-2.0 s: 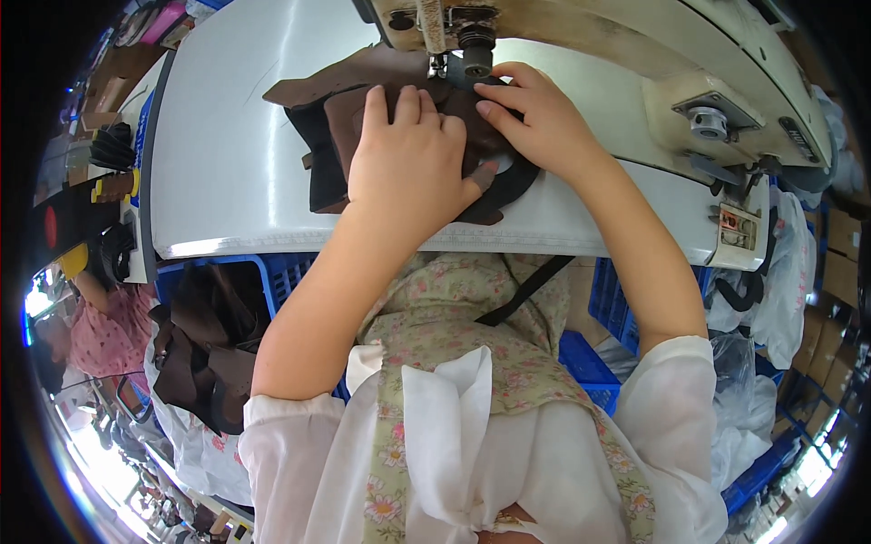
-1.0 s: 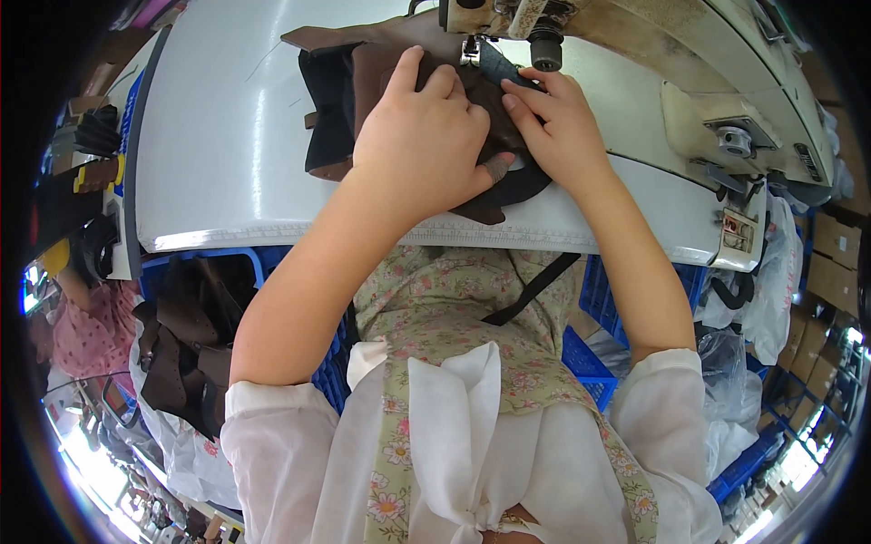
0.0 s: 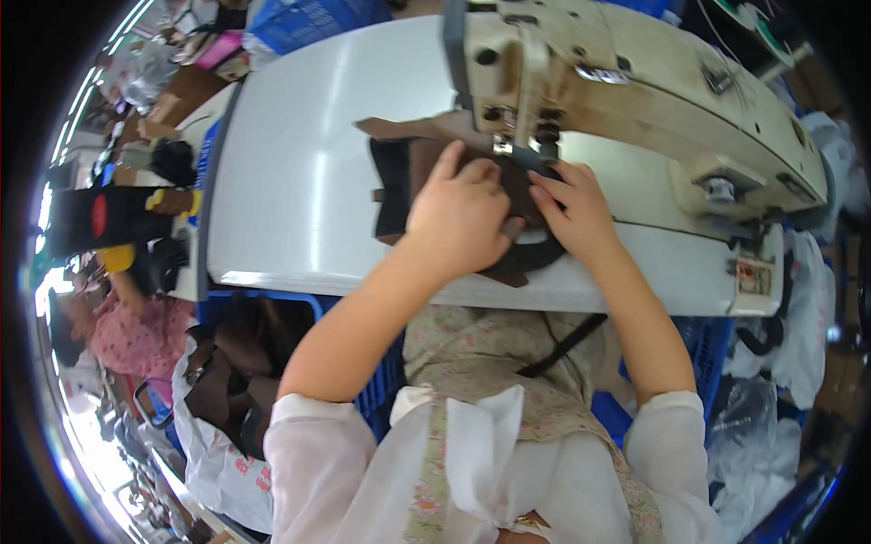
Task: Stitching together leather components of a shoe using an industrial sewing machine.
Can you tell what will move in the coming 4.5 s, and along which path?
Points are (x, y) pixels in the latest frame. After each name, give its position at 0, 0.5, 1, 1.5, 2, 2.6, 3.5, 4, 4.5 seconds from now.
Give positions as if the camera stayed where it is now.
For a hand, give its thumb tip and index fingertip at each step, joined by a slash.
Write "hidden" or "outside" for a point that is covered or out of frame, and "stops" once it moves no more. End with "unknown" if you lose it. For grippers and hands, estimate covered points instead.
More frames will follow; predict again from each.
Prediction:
brown leather shoe upper with black lining and edge strip: (456, 188) (463, 187) (461, 179) (455, 172) (459, 167) (452, 159) (453, 157) (450, 155) (448, 152)
left hand: (515, 227)/(494, 200) (511, 223)/(493, 196) (494, 215)/(487, 187) (485, 210)/(481, 179) (477, 208)/(480, 176) (488, 210)/(509, 199) (481, 198)/(510, 195) (476, 196)/(506, 197) (473, 193)/(503, 196)
right hand: (536, 194)/(536, 178) (534, 197)/(536, 179) (526, 195)/(531, 177) (521, 197)/(528, 177) (533, 212)/(531, 187) (548, 226)/(533, 199) (549, 219)/(536, 201) (539, 222)/(527, 208) (536, 223)/(524, 207)

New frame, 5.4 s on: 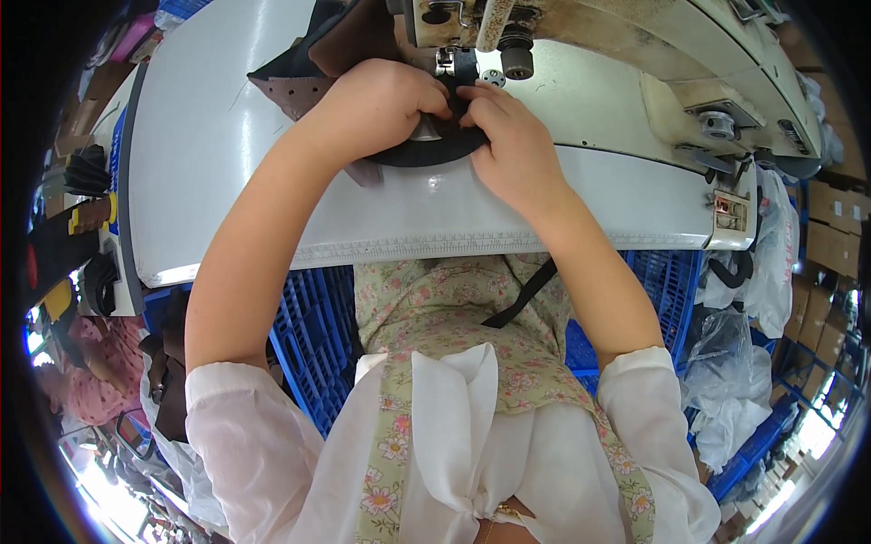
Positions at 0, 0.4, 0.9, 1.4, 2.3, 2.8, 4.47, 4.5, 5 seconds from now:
brown leather shoe upper with black lining and edge strip: (370, 65) (371, 67) (369, 65) (371, 62) (375, 59) (374, 50) (360, 39) stops
left hand: (403, 108)/(441, 110) (404, 120)/(443, 111) (404, 122)/(437, 109) (395, 105)/(429, 104) (389, 93)/(424, 100) (382, 84)/(419, 84) (365, 74)/(405, 68) stops
right hand: (484, 138)/(472, 123) (487, 137)/(471, 118) (489, 137)/(473, 123) (484, 136)/(465, 117) (472, 147)/(452, 117) (466, 160)/(448, 129) (473, 136)/(459, 103) (475, 134)/(461, 101) (464, 139)/(446, 107)

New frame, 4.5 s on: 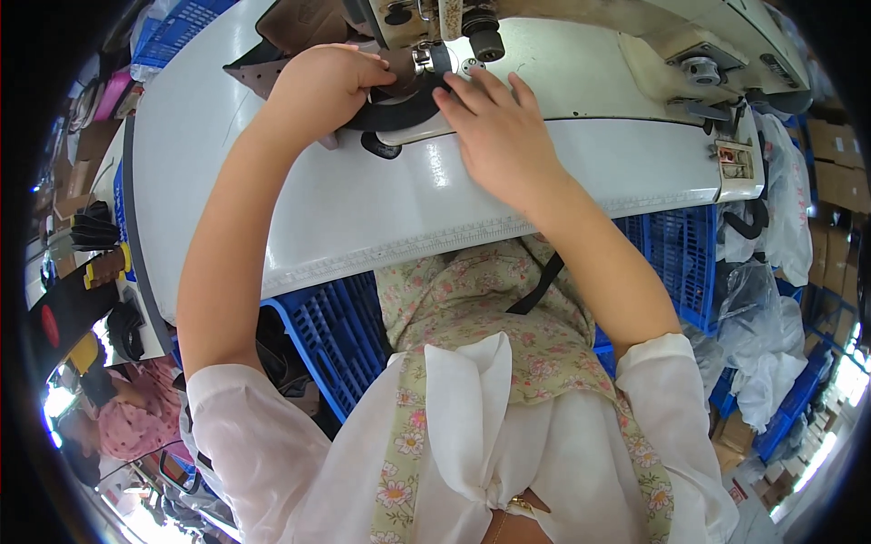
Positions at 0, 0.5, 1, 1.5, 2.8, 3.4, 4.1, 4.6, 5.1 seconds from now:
brown leather shoe upper with black lining and edge strip: (333, 54) (331, 54) (324, 55) (329, 56) (322, 73) stops
left hand: (348, 86)/(386, 72) (348, 92)/(383, 76) (352, 84)/(384, 68) (359, 75)/(391, 63) (352, 101)/(388, 88) (358, 103)/(392, 90) (350, 108)/(389, 91) (359, 108)/(395, 90) (364, 110)/(396, 94)
right hand: (466, 125)/(446, 94) (456, 131)/(433, 103) (455, 118)/(439, 92) (449, 124)/(433, 98) (449, 122)/(435, 93) (448, 122)/(440, 93) (450, 122)/(440, 91) (454, 121)/(442, 92) (457, 122)/(443, 92)

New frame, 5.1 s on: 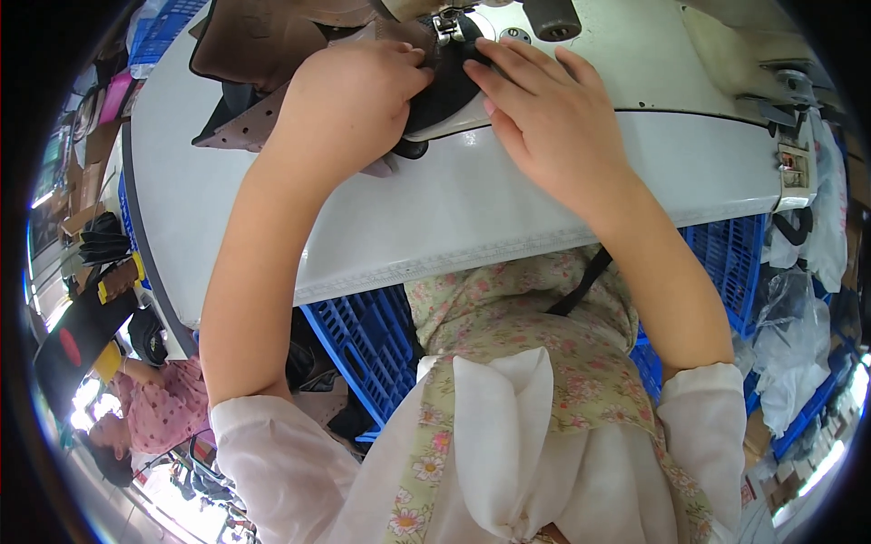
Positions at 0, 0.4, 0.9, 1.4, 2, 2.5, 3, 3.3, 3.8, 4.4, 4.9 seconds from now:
left hand: (377, 94)/(418, 71) (384, 89)/(420, 69) (385, 85)/(420, 66) (385, 92)/(420, 69) (388, 90)/(423, 69) (385, 93)/(420, 72) (386, 92)/(419, 72) (386, 92)/(419, 71) (385, 86)/(417, 66) (385, 82)/(415, 62) (393, 76)/(422, 56)

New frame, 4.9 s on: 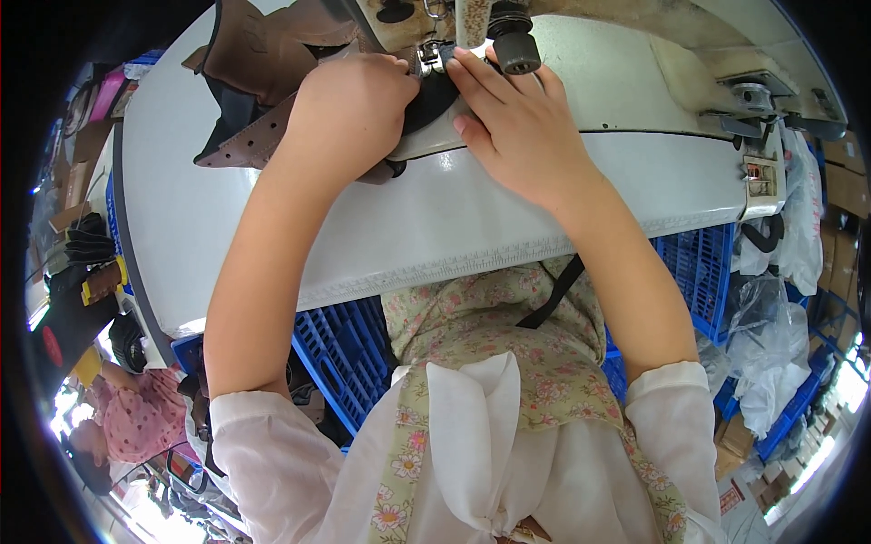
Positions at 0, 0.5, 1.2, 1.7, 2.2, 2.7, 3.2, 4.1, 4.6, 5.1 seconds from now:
brown leather shoe upper with black lining and edge strip: (306, 73) (306, 83) (301, 80) (298, 89) (304, 87) (315, 85) (313, 88) (314, 88) (328, 86) (323, 96)
left hand: (376, 97)/(404, 79) (373, 91)/(405, 75) (334, 109)/(366, 71) (320, 181)/(312, 128) (339, 166)/(302, 95) (298, 162)/(323, 77) (275, 166)/(323, 82) (269, 167)/(328, 104) (288, 159)/(342, 102) (296, 168)/(345, 110)
right hand: (462, 119)/(459, 76) (458, 119)/(455, 80) (462, 131)/(441, 102) (432, 147)/(432, 116) (472, 83)/(478, 73) (397, 28)/(393, 23) (406, 32)/(406, 32) (460, 31)/(447, 38) (423, 153)/(422, 133) (421, 151)/(413, 121)

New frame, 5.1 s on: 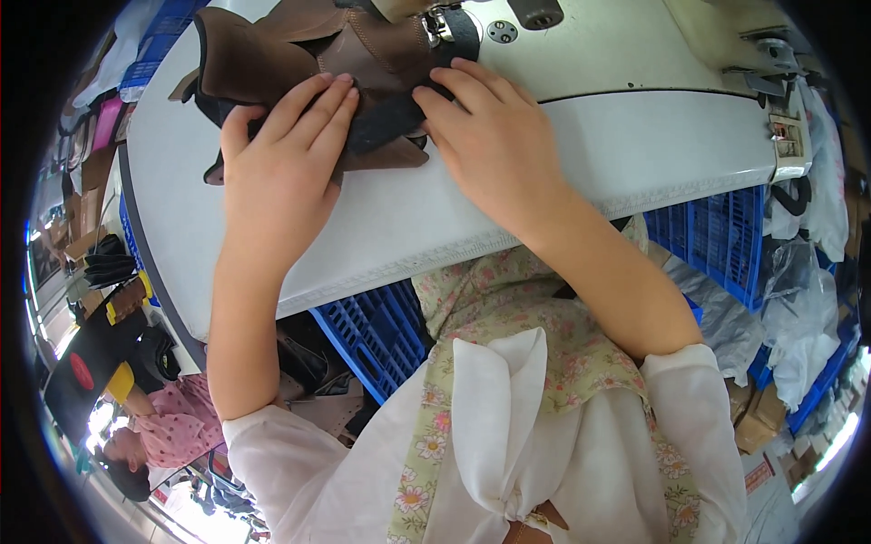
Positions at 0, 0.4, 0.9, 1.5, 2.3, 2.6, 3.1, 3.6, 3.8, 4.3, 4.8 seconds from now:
brown leather shoe upper with black lining and edge strip: (327, 82) (314, 82) (314, 72) (306, 88) (308, 91) (308, 92) (312, 101) (312, 104) (313, 107) (315, 99) (320, 100)
left hand: (308, 159)/(352, 92) (323, 166)/(337, 105) (325, 133)/(330, 91) (340, 170)/(348, 142) (355, 165)/(360, 149) (368, 171)/(371, 147) (379, 165)/(378, 142) (391, 152)/(387, 143) (386, 166)/(380, 143) (387, 167)/(386, 143) (392, 161)/(389, 142)
right hand: (438, 126)/(426, 96) (446, 118)/(431, 88) (442, 119)/(430, 89) (448, 127)/(439, 96) (444, 123)/(437, 91) (452, 113)/(444, 87) (456, 109)/(445, 78) (460, 114)/(442, 82) (456, 121)/(440, 90) stops

